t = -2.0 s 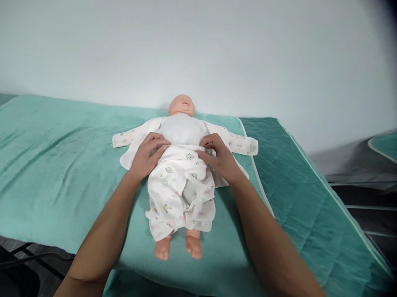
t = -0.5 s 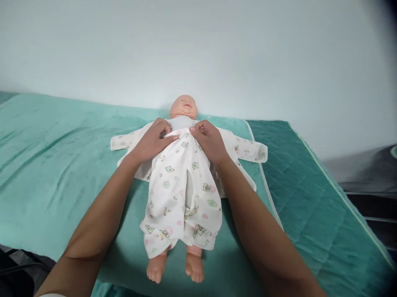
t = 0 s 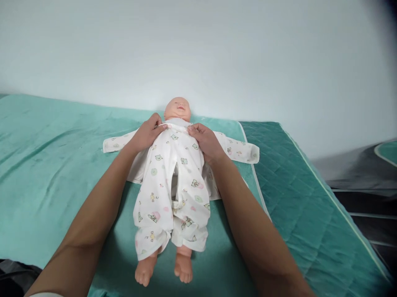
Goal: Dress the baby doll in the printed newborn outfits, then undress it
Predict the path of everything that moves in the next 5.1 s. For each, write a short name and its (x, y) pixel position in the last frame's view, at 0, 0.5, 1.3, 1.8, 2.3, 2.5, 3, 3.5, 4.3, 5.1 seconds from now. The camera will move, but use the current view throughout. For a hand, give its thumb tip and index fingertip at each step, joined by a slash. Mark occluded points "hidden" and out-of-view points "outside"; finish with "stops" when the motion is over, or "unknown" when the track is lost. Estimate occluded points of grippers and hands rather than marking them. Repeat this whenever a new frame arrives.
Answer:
left hand: (167, 125)/(159, 128) (161, 130)/(154, 134) (155, 142)/(154, 145) (156, 144)/(153, 146) (155, 144)/(153, 145) (154, 151)/(154, 146) (152, 156)/(151, 152) (149, 148)/(151, 147) (161, 148)/(164, 146) (166, 145)/(166, 145)
right hand: (187, 127)/(191, 133) (205, 130)/(207, 136) (199, 150)/(199, 149) (194, 147)/(195, 146) (194, 150)/(191, 146) (194, 153)/(189, 148) (193, 153)/(189, 149) (198, 151)/(192, 149) (190, 143)/(187, 143) (191, 141)/(186, 140)

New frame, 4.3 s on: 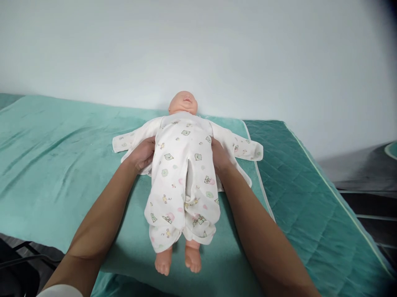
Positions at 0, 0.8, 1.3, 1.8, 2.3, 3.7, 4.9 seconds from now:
white printed baby pants: (183, 178) (184, 182) (176, 183) (179, 178) (179, 176) (180, 177) (178, 171)
white printed baby shirt: (222, 139) (222, 139) (224, 146) (222, 139) (212, 162) stops
right hand: (195, 139)/(192, 140) (196, 137)/(191, 137) (193, 140)/(192, 142) (197, 140)/(194, 142) (211, 134)/(210, 132) (195, 120)/(197, 126) (203, 151)/(201, 138)

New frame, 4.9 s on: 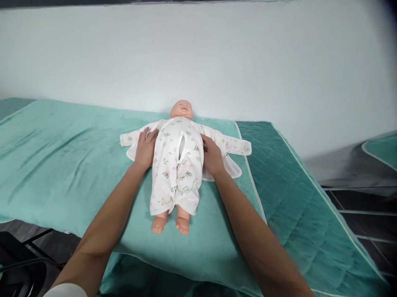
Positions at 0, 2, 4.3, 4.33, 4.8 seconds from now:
right hand: (199, 146)/(197, 135) (189, 141)/(189, 138) (194, 137)/(192, 141) (194, 137)/(193, 140) (204, 129)/(194, 134)

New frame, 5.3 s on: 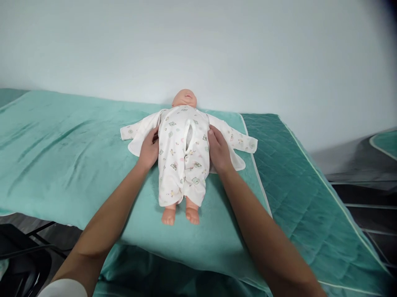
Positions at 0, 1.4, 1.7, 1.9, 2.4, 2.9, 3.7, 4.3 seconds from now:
white printed baby pants: (184, 155) (183, 159) (182, 163) (182, 164) (182, 158) (184, 169) (183, 169) (182, 173)
left hand: (163, 137)/(164, 128) (160, 216)/(164, 215) (148, 224)/(157, 218) (156, 224)/(165, 219) (183, 197)/(189, 196) (187, 238)/(196, 234) (167, 213)/(164, 219) (179, 107)/(175, 112)
right hand: (208, 131)/(205, 126) (177, 211)/(173, 212) (178, 227)/(173, 227) (201, 212)/(194, 207) (203, 211)/(197, 210) (215, 235)/(210, 235) (216, 208)/(212, 210) (195, 113)/(192, 110)

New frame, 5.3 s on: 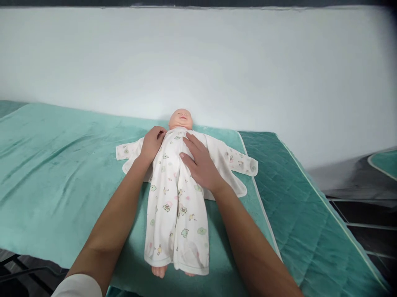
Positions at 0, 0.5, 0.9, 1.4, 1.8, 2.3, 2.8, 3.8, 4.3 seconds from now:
white printed baby shirt: (219, 159) (219, 159) (219, 159) (219, 159) (219, 159) (219, 159) (216, 162) (195, 157) (186, 161)
left hand: (164, 134)/(167, 134) (155, 162)/(160, 157) (162, 192)/(168, 185) (164, 185)/(165, 173) (157, 187)/(157, 191) (157, 194)/(155, 199) (146, 182)/(151, 183) (127, 171)/(125, 171) (132, 157)/(131, 162)
right hand: (182, 154)/(180, 138) (194, 174)/(189, 156) (197, 198)/(189, 190) (193, 196)/(189, 193) (196, 197)/(192, 193) (205, 199)/(202, 208) (232, 189)/(224, 182) (196, 197)/(196, 197) (193, 142)/(190, 134)

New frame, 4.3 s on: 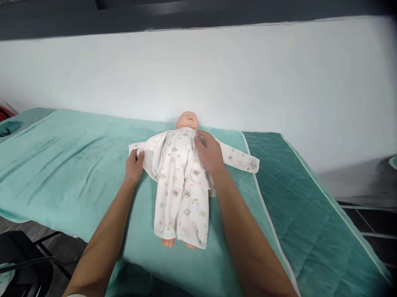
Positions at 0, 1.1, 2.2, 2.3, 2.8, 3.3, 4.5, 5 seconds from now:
left hand: (143, 152)/(143, 157) (187, 130)/(191, 132) (185, 128)/(186, 130) (186, 130)/(187, 132) (186, 129)/(185, 130) (188, 130)/(189, 130) (187, 136)/(192, 129) (185, 132)/(192, 131)
right hand: (197, 139)/(194, 133) (190, 143)/(191, 131) (196, 127)/(194, 131) (195, 128)/(191, 132) (192, 131)/(191, 131) (192, 131)/(190, 130) (190, 136)/(191, 133) (197, 134)/(191, 134)

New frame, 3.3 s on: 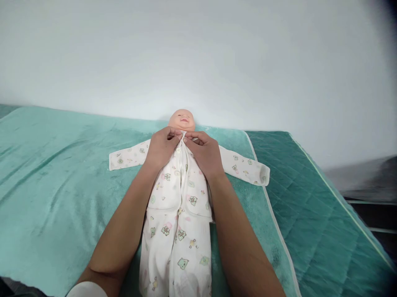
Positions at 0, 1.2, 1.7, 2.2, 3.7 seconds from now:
left hand: (181, 136)/(182, 137) (180, 145)/(186, 135) (177, 140)/(186, 138) (176, 144)/(185, 143) (180, 152)/(181, 155)
right hand: (186, 139)/(184, 137) (184, 145)/(184, 140) (193, 142)/(185, 142) (191, 151)/(179, 145) (185, 156)/(188, 161)

